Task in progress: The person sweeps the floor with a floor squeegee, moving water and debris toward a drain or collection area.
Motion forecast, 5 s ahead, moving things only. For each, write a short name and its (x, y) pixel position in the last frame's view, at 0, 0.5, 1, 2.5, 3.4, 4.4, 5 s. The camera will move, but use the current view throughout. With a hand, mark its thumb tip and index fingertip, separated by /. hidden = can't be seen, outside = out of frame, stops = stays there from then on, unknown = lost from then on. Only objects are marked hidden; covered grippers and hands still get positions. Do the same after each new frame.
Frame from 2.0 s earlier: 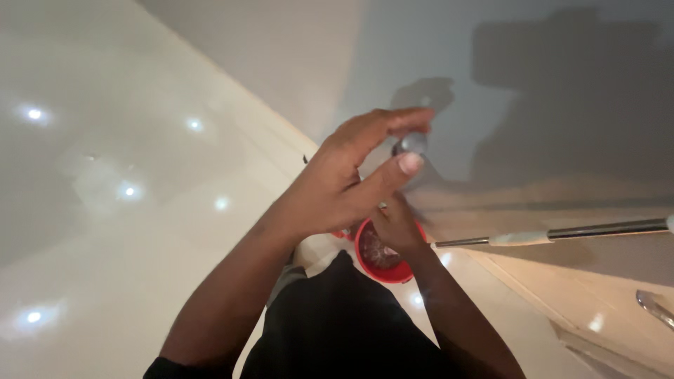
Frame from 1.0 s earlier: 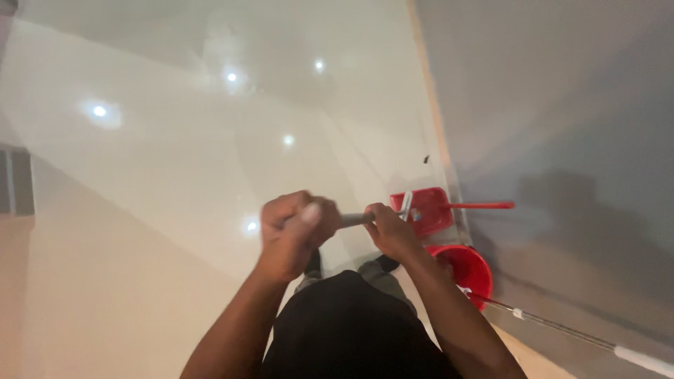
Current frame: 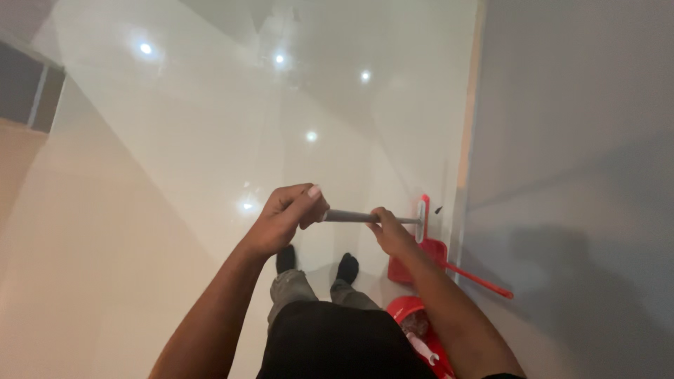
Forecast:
grey-handled squeegee broom with red head: (379, 219) (340, 207) (279, 215) (230, 214) (272, 201) (277, 206) (212, 195)
left hand: (314, 186)/(307, 219) (237, 172)/(234, 208) (62, 210)/(71, 243) outside/(25, 222) (151, 175)/(166, 180) (123, 165)/(143, 201) outside
right hand: (368, 223)/(373, 216) (338, 212)/(345, 206) (274, 222)/(277, 214) (245, 216)/(251, 214) (281, 207)/(286, 203) (286, 216)/(292, 211) (231, 205)/(237, 199)

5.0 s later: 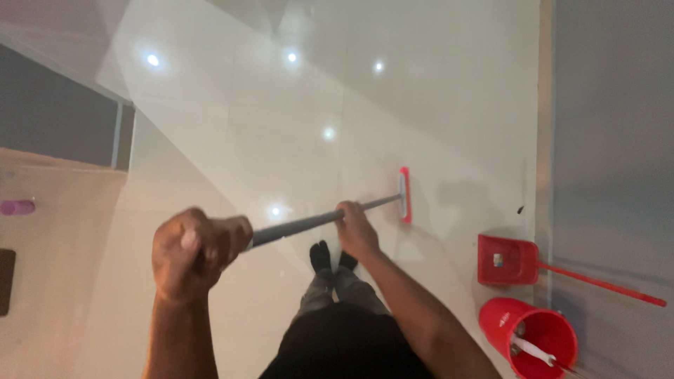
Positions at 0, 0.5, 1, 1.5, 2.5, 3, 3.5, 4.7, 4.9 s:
grey-handled squeegee broom with red head: (350, 212) (393, 210) (349, 208) (400, 192) (320, 186) (278, 173) (280, 185) (259, 174) (300, 167)
left hand: (191, 233)/(204, 255) (323, 184)/(326, 206) (216, 157)/(229, 184) (352, 154)/(348, 175) (244, 117)/(241, 143) (176, 110)/(178, 138) (180, 121)/(194, 132) (109, 112)/(127, 128) (203, 111)/(208, 127)
right hand: (335, 216)/(339, 209) (378, 211)/(382, 207) (333, 209)/(337, 206) (392, 194)/(397, 188) (335, 193)/(341, 186) (297, 183)/(303, 175) (300, 195)/(307, 189) (273, 188)/(278, 180) (310, 178)/(314, 176)

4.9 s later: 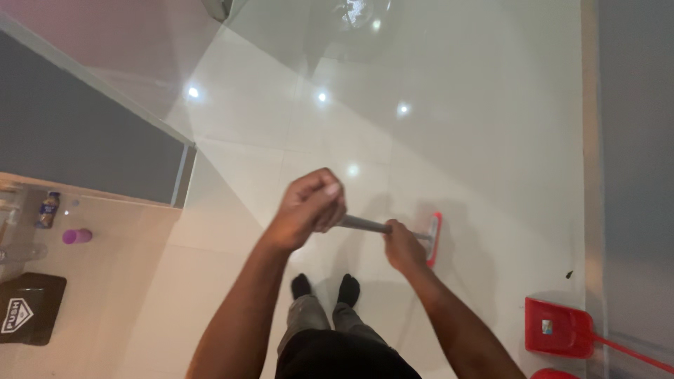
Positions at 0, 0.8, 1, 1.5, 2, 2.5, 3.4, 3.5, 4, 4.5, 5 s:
grey-handled squeegee broom with red head: (393, 230) (336, 218) (309, 213) (369, 225) (327, 210) (249, 200) (264, 210) (246, 208) (275, 214) (310, 220) (239, 203)
left hand: (333, 184)/(334, 200) (279, 156)/(276, 173) (221, 140)/(229, 159) (297, 175)/(296, 196) (267, 144)/(274, 173) (113, 130)/(130, 154) (166, 151)/(174, 171) (133, 145)/(144, 166) (166, 148)/(175, 165) (248, 168)/(254, 184) (135, 131)/(147, 145)
right hand: (384, 232)/(386, 228) (337, 224)/(341, 218) (315, 220)/(320, 216) (372, 230)/(374, 227) (337, 218)/(342, 214) (263, 211)/(271, 207) (284, 216)/(289, 213) (266, 214)/(271, 211) (296, 220)/(300, 217) (326, 226)/(330, 225) (263, 213)/(270, 207)

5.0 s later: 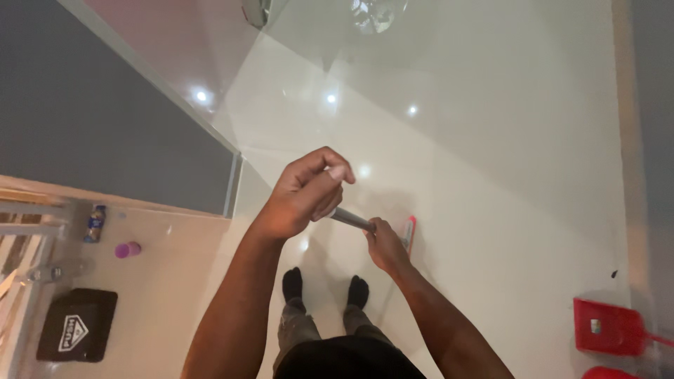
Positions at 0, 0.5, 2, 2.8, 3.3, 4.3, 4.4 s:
grey-handled squeegee broom with red head: (376, 227) (381, 214) (337, 216) (318, 223) (324, 222) (318, 205) (306, 204)
left hand: (338, 167)/(346, 181) (317, 151)/(319, 172) (276, 157)/(279, 180) (248, 146)/(257, 167) (260, 149)/(266, 168) (239, 147)/(244, 167) (224, 144)/(230, 164)
right hand: (366, 231)/(369, 224) (380, 220)/(382, 219) (347, 221)/(351, 220) (330, 225)/(335, 227) (332, 226)/(335, 225) (329, 213)/(332, 213) (317, 211)/(322, 209)

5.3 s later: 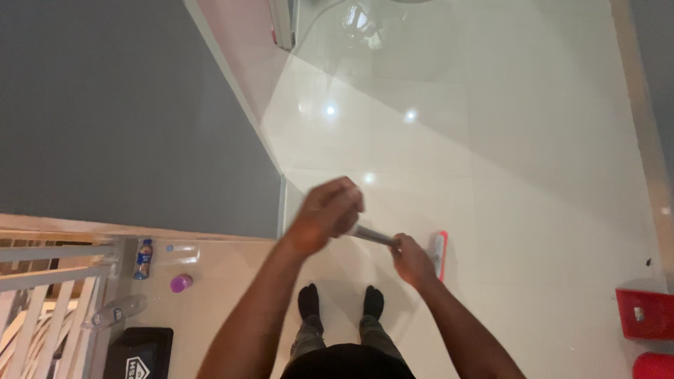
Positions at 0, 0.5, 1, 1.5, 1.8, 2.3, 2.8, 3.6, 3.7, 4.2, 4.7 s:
grey-handled squeegee broom with red head: (400, 243) (378, 247) (351, 257) (363, 248) (371, 250) (351, 229) (367, 227) (451, 246) (436, 245) (425, 248) (471, 252)
left hand: (351, 188)/(352, 206) (344, 195)/(347, 212) (286, 201)/(306, 191) (281, 233)/(291, 232) (342, 235)/(344, 225) (351, 213)/(350, 220) (368, 220)/(359, 218) (437, 243)/(429, 239) (422, 242)/(415, 236) (409, 248)/(402, 241) (455, 254)/(447, 249)
right hand: (389, 246)/(393, 241) (369, 248)/(373, 244) (339, 254)/(343, 245) (355, 217)/(356, 219) (384, 214)/(384, 219) (484, 201)/(437, 196) (473, 186)/(467, 194) (635, 218)/(637, 246) (599, 207)/(595, 229) (544, 222)/(541, 249) (603, 240)/(599, 267)

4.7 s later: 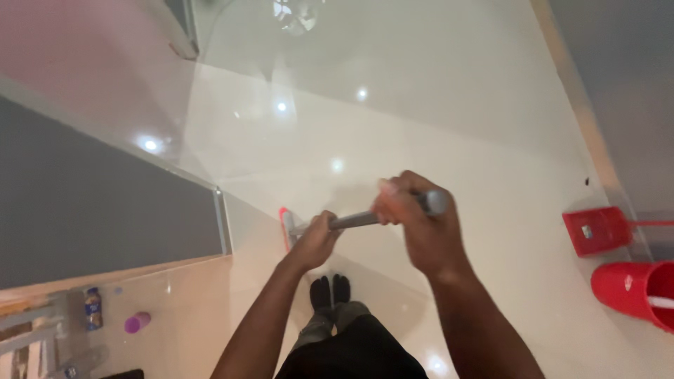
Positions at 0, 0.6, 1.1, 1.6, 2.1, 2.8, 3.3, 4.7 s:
grey-handled squeegee broom with red head: (327, 224) (319, 210) (407, 197) (367, 203) (396, 202) (412, 197) (370, 202) (450, 159)
left hand: (343, 227)/(338, 223) (321, 217)/(316, 212) (404, 202)/(396, 197) (367, 210)/(359, 208) (387, 208)/(381, 205) (403, 204)/(395, 201) (363, 208)/(358, 205) (431, 173)/(426, 171)
right hand: (391, 185)/(393, 212) (375, 176)/(382, 197) (510, 136)/(521, 166) (472, 144)/(475, 162) (499, 141)/(499, 166) (532, 133)/(524, 160) (458, 146)/(454, 170) (567, 96)/(559, 122)

